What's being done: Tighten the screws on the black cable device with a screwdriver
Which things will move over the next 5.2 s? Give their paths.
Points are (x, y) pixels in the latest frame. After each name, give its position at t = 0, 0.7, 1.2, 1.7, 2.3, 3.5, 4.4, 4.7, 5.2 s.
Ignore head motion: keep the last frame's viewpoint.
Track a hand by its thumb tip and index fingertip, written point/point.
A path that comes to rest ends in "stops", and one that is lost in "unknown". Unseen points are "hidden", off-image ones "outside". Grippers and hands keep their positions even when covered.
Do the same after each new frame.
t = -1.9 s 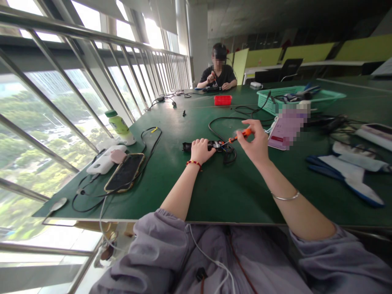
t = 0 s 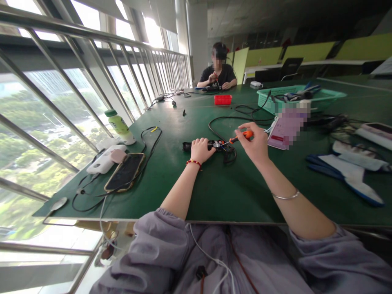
right hand: (236, 132)/(239, 130) (236, 132)/(238, 130) (237, 133)/(239, 129) (237, 133)/(240, 125) (236, 133)/(238, 127) (237, 134)/(241, 121) (237, 136)/(240, 122) (235, 134)/(237, 129) (236, 135)/(239, 124)

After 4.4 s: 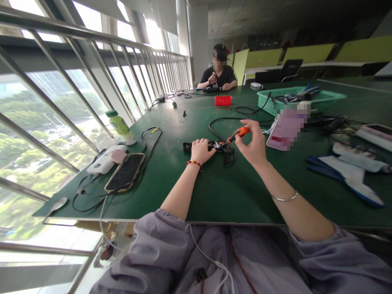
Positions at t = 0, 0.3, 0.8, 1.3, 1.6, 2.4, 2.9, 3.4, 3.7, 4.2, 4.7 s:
left hand: (214, 148)/(209, 145) (213, 148)/(209, 145) (213, 148)/(209, 145) (213, 148)/(209, 145) (213, 148)/(209, 145) (213, 148)/(209, 145) (217, 148)/(218, 139) (218, 147)/(219, 147) stops

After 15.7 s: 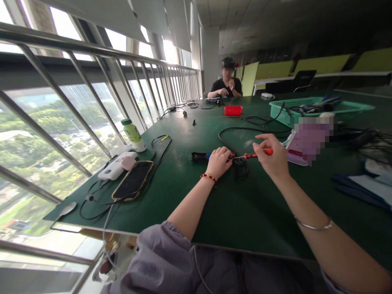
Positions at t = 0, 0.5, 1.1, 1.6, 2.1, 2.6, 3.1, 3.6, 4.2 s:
left hand: (231, 159)/(231, 158) (230, 159)/(231, 158) (230, 160)/(230, 158) (230, 160)/(230, 159) (230, 160)/(231, 159) (230, 160)/(231, 158) (230, 160)/(231, 159) (230, 160)/(222, 154) (231, 159)/(223, 155)
right hand: (252, 145)/(254, 140) (250, 146)/(251, 145) (257, 143)/(254, 148) (249, 148)/(248, 148) (250, 147)/(250, 144) (248, 148)/(249, 140) (249, 149)/(250, 140) (252, 148)/(255, 135) (252, 143)/(251, 148)

